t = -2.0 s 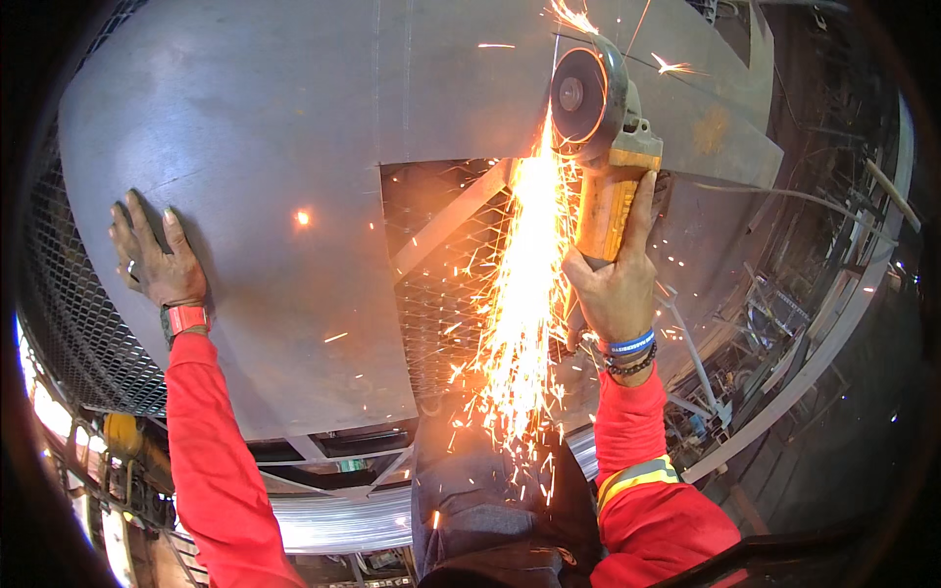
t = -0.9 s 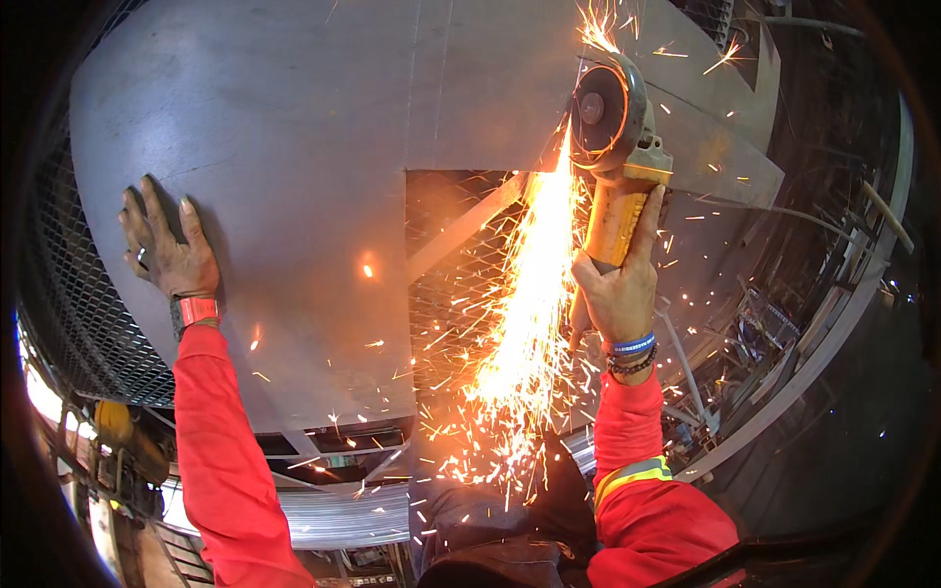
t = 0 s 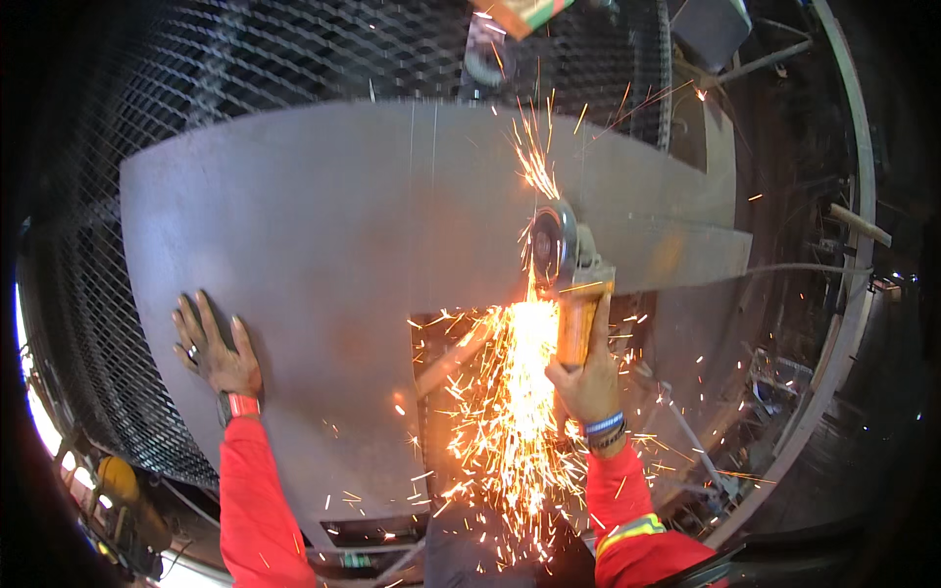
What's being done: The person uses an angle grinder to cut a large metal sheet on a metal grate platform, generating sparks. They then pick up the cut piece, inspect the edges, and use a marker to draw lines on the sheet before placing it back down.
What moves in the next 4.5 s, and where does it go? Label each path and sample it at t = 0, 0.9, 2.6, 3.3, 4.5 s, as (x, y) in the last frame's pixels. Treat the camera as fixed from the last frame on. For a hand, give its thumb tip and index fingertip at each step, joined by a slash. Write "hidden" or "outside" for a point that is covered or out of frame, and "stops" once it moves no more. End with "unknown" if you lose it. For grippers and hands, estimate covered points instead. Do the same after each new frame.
yellow angle grinder: (576, 301) (576, 294) (671, 427) (659, 495) (518, 406)
left hand: (230, 320)/(195, 292) (231, 314)/(195, 287) (263, 354)/(242, 323) (587, 578)/(615, 551) outside
right hand: (557, 362)/(611, 297) (556, 356)/(617, 289) (645, 486)/(652, 442) (641, 544)/(630, 513) (538, 437)/(522, 424)

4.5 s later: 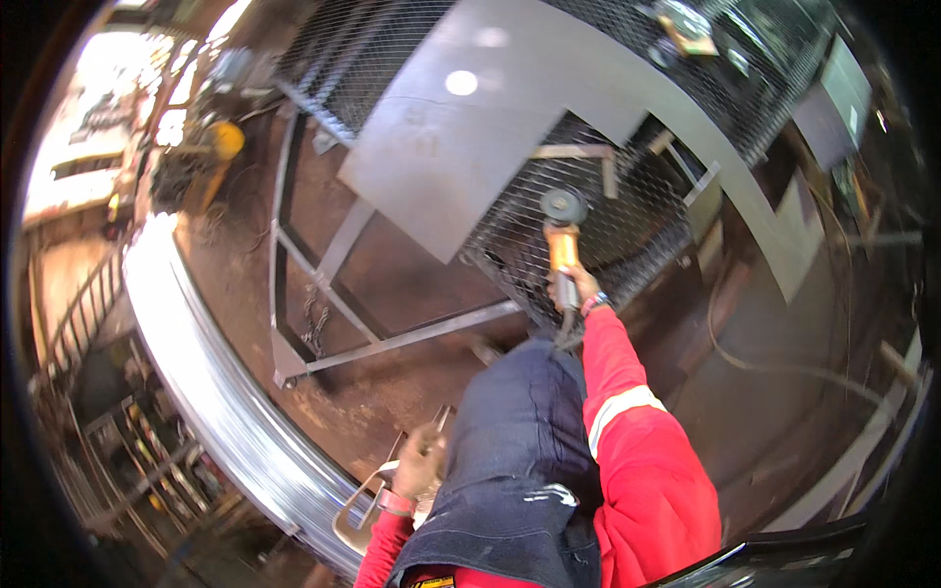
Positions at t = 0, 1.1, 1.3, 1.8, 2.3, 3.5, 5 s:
yellow angle grinder: (562, 240) (569, 270) stops
long curved metal strip: (703, 201) (703, 201) (703, 201) (703, 201) (703, 201) (661, 185) (758, 288)
left hand: (440, 444)/(432, 430) outside outside unknown
right hand: (558, 269)/(552, 266) outside unknown

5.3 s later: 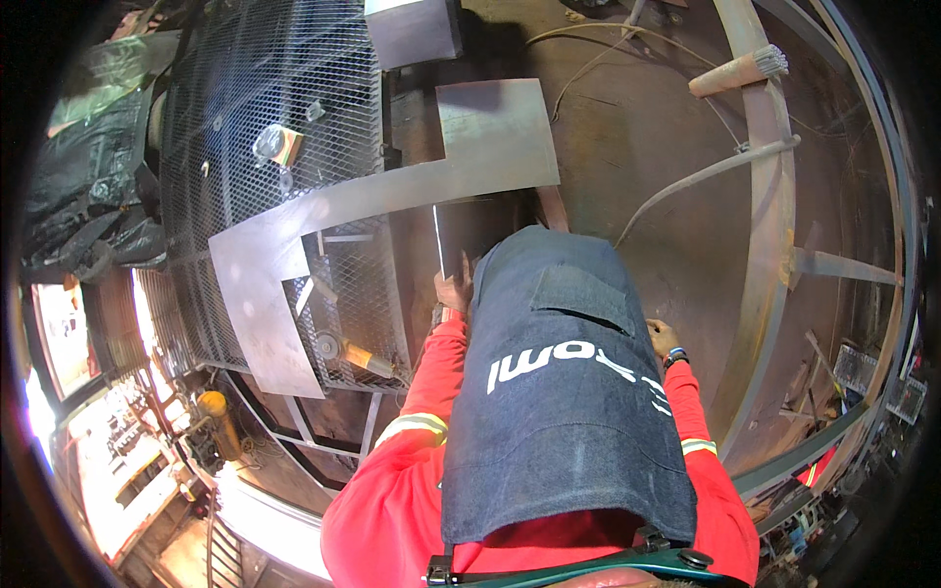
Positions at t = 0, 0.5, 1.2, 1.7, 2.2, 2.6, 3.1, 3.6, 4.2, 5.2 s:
long curved metal strip: (462, 243) (483, 171) (342, 24) outside (400, 80) (428, 110) (464, 47) outside outside (346, 2)
left hand: (464, 259)/(463, 260) (473, 193)/(466, 187) (262, 63)/(241, 54) (415, 188)/(381, 146) (370, 187)/(370, 179) (386, 185)/(389, 177) (421, 98)/(426, 95) outside outside outside
right hand: (642, 324)/(646, 317) (601, 279)/(607, 278) (372, 218)/(391, 216) (338, 26)/(362, 54) (807, 190)/(802, 202) (765, 262)/(786, 270) (775, 278)/(765, 292) (744, 367)/(743, 383) (665, 53)/(666, 65) outside

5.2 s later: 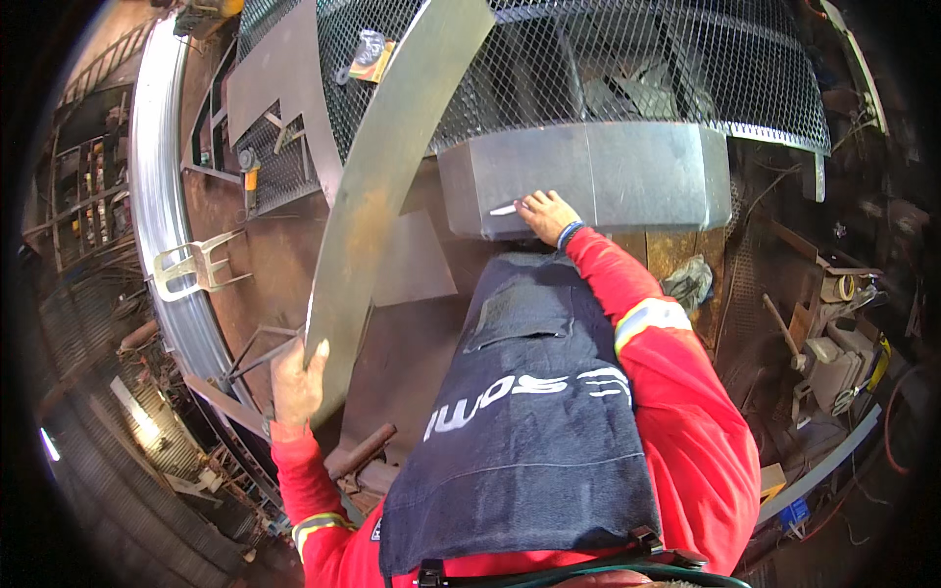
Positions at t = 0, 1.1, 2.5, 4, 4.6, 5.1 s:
long curved metal strip: (375, 184) (639, 131) (635, 142) (671, 125) (658, 124) (598, 137)
white chalk marker stick: (503, 210) (697, 136) (717, 142) (719, 134) (722, 125) (681, 127)
left hand: (324, 347)/(322, 329) (545, 133)/(571, 120) (584, 131)/(586, 121) (635, 132)/(632, 127) (623, 145)/(621, 113) (554, 150)/(546, 133)
right hand: (532, 218)/(522, 205) (680, 169)/(676, 127) (696, 145)/(704, 156) (698, 126)/(706, 143) (701, 130)/(706, 145) (668, 152)/(683, 136)

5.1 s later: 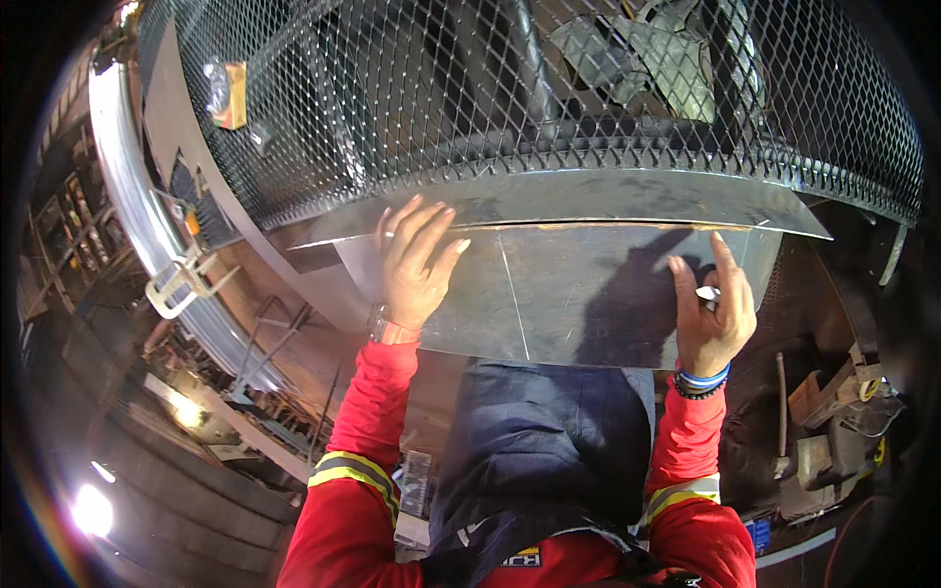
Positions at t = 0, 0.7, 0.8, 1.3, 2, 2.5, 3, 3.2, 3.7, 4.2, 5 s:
long curved metal strip: (551, 198) (491, 203) (492, 201) (495, 202) (596, 190) (736, 197) (735, 171) (731, 180) (746, 199) (735, 196) (742, 200)
white chalk marker stick: (707, 294) (599, 264) (596, 258) (603, 242) (674, 316) (746, 229) (755, 217) (752, 218) (749, 224) (743, 231) (740, 242)
left hand: (462, 242)/(447, 211) (477, 235)/(460, 214) (478, 237)/(463, 219) (478, 231)/(463, 229) (503, 232)/(504, 214) (684, 211)/(671, 180) (660, 185)/(643, 173) (667, 204)/(643, 178) (703, 213)/(690, 191) (686, 212)/(672, 188) (713, 227)/(694, 184)
right hand: (679, 260)/(718, 236) (589, 241)/(595, 215) (585, 238)/(589, 221) (599, 232)/(603, 233) (674, 257)/(692, 267) (748, 217)/(744, 246) (753, 211)/(751, 233) (750, 213)/(750, 236) (748, 214)/(754, 235) (741, 210)/(753, 232) (739, 220)/(752, 233)

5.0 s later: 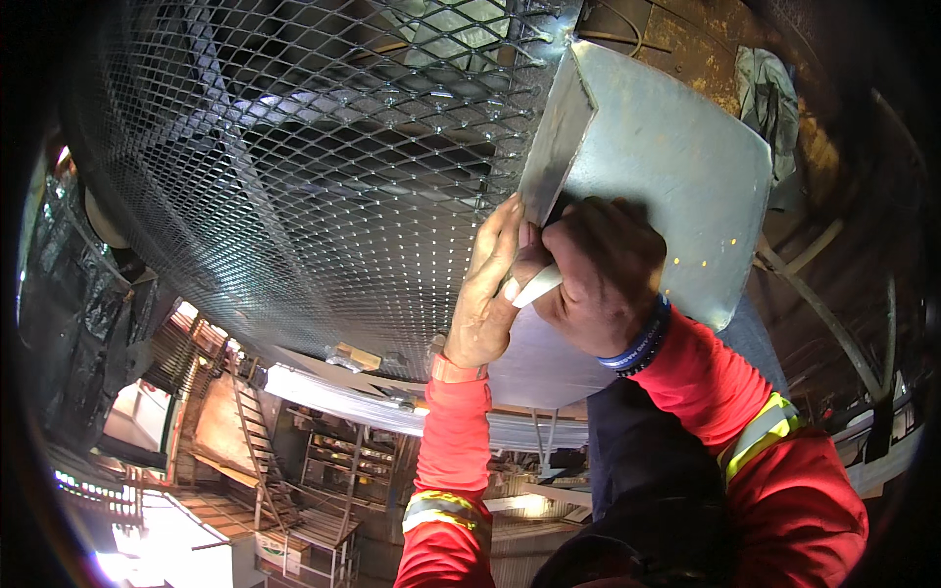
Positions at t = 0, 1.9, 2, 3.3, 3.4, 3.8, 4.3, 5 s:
long curved metal strip: (541, 176) (536, 177) (536, 178) (486, 324) (491, 308) (417, 265) (436, 268) (511, 227)
white chalk marker stick: (537, 287) (529, 288) (529, 289) (425, 339) (430, 326) (436, 332) (442, 335) (907, 295)
left hand: (525, 280)/(516, 210) (506, 305)/(513, 210) (506, 305)/(512, 210) (563, 244)/(547, 199) (540, 250)/(525, 200) (337, 386)/(316, 347) (377, 363)/(363, 322) (537, 249)/(530, 235)
right hand: (525, 254)/(550, 243) (529, 256)/(554, 246) (527, 256)/(553, 247) (436, 351)/(422, 324) (446, 342)/(441, 313) (459, 338)/(463, 314) (460, 341)/(457, 324) unknown

